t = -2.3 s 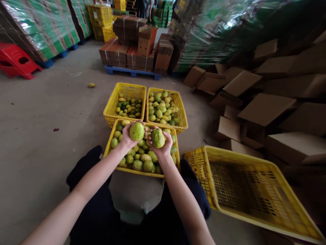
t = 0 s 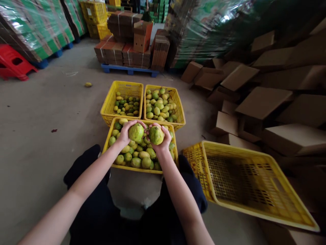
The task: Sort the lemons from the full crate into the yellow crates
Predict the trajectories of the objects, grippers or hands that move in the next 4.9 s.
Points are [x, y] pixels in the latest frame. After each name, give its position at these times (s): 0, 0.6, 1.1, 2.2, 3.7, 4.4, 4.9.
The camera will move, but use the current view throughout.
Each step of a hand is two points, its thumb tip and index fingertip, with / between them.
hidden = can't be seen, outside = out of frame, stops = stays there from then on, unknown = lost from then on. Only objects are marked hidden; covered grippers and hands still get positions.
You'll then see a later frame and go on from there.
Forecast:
yellow-green lemon: [136, 132] [135, 131] [141, 126] [136, 128] [98, 121] [131, 137] [162, 99]
left hand: [136, 120]/[142, 125] [133, 121]/[139, 119] [137, 120]/[142, 117] [134, 121]/[141, 118] [92, 117]/[95, 110] [129, 132]/[132, 131] [161, 96]/[158, 98]
right hand: [161, 125]/[155, 125] [163, 124]/[158, 121] stops

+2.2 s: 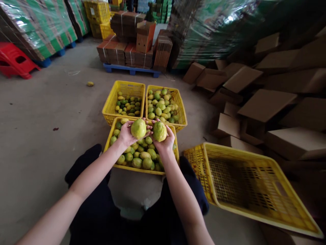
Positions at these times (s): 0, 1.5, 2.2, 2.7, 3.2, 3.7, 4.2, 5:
yellow-green lemon: [139, 129] [100, 120] [133, 137] [164, 100] hidden hidden hidden hidden
left hand: [136, 122]/[143, 118] [95, 116]/[98, 110] [130, 132]/[133, 131] [163, 96]/[161, 99] [134, 136]/[133, 136] [136, 136]/[132, 134] unknown

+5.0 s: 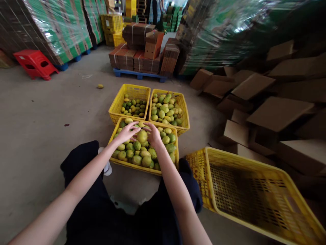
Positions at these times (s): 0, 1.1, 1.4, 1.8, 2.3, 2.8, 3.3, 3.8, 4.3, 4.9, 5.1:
spotted yellow lemon: [142, 136] [160, 123] [157, 121] [156, 123] [154, 131] [149, 129] [151, 125] [153, 130] [157, 131] stops
small light green lemon: hidden [143, 122] [140, 122] [143, 124] [142, 130] [139, 126] [142, 125] [136, 123] [134, 124] [144, 130] [144, 130]
left hand: [138, 130]/[138, 124] [143, 132]/[145, 117] [142, 129]/[141, 112] [142, 131]/[143, 117] [141, 131]/[145, 130] [135, 117]/[143, 125] [144, 127]/[144, 122] [135, 113]/[140, 118] [133, 117]/[139, 114] [140, 122]/[145, 117] [141, 123]/[146, 117]
right hand: [149, 124]/[145, 124] [163, 122]/[163, 118] [155, 122]/[158, 116] [150, 129]/[157, 116] [155, 120]/[151, 126] [154, 120]/[147, 134] [154, 121]/[147, 127] [157, 119]/[152, 123] [163, 122]/[154, 121] [161, 127]/[160, 120] [161, 127]/[159, 121]

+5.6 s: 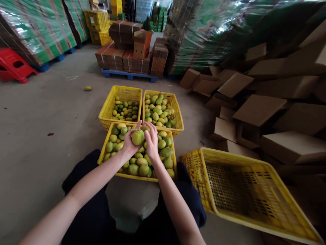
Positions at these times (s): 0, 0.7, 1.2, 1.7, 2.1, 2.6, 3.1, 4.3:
spotted yellow lemon: [146, 130] [132, 130] [136, 136] [137, 138] [134, 133] [97, 128] [106, 127] hidden
small light green lemon: [138, 137] [152, 134] [148, 138] [150, 141] [147, 139] hidden hidden hidden
left hand: [137, 130]/[141, 121] [131, 120]/[132, 120] [136, 128]/[139, 120] [138, 130]/[136, 125] [130, 127]/[131, 123] [95, 124]/[98, 119] [103, 124]/[108, 120] [134, 144]/[132, 143]
right hand: [145, 131]/[144, 124] [156, 127]/[151, 126] [156, 129]/[150, 132] [157, 131]/[149, 134] [150, 134]/[146, 132] unknown

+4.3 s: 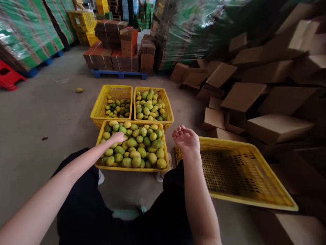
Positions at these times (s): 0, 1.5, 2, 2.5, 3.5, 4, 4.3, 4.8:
large yellowish lemon: hidden [152, 132] [133, 128] [131, 129] [139, 130] [135, 130] [136, 128] [136, 125]
large pale green lemon: hidden hidden [115, 120] [121, 127] [126, 131] [124, 127] [124, 127] [123, 125]
left hand: [127, 139]/[125, 138] [137, 142]/[135, 140] [119, 128]/[114, 115] [124, 135]/[122, 122] [122, 124]/[128, 126] [121, 119]/[126, 123] [121, 120]/[124, 122] [128, 131]/[121, 121]
right hand: [182, 129]/[185, 127] [157, 125]/[154, 125] [129, 130]/[133, 121] [125, 135]/[132, 123] [139, 127]/[140, 123] [137, 123]/[136, 126] [136, 125]/[140, 124] [133, 131]/[138, 121]

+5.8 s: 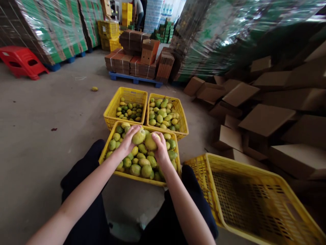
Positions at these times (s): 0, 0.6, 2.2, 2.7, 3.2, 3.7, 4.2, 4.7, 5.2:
large yellowish lemon: [152, 142] [155, 140] [163, 134] [144, 136] [129, 133] [133, 140] [133, 140] [134, 139] [137, 135]
large pale green lemon: [139, 136] [131, 131] [133, 134] [136, 147] [153, 141] [146, 144] [146, 146] [148, 142] [150, 139]
left hand: [141, 126]/[141, 127] [129, 123]/[136, 126] [131, 125]/[138, 121] [137, 131]/[144, 130] [124, 120]/[129, 128] [130, 128]/[136, 136] [131, 129]/[135, 136] [131, 130]/[135, 128] [134, 127]/[138, 128]
right hand: [152, 133]/[153, 135] [158, 130]/[156, 133] [162, 131]/[165, 124] [127, 152]/[133, 138] [144, 142]/[151, 133] [140, 145]/[143, 137] [142, 146]/[142, 139] [144, 138]/[149, 135] [151, 133]/[149, 132]

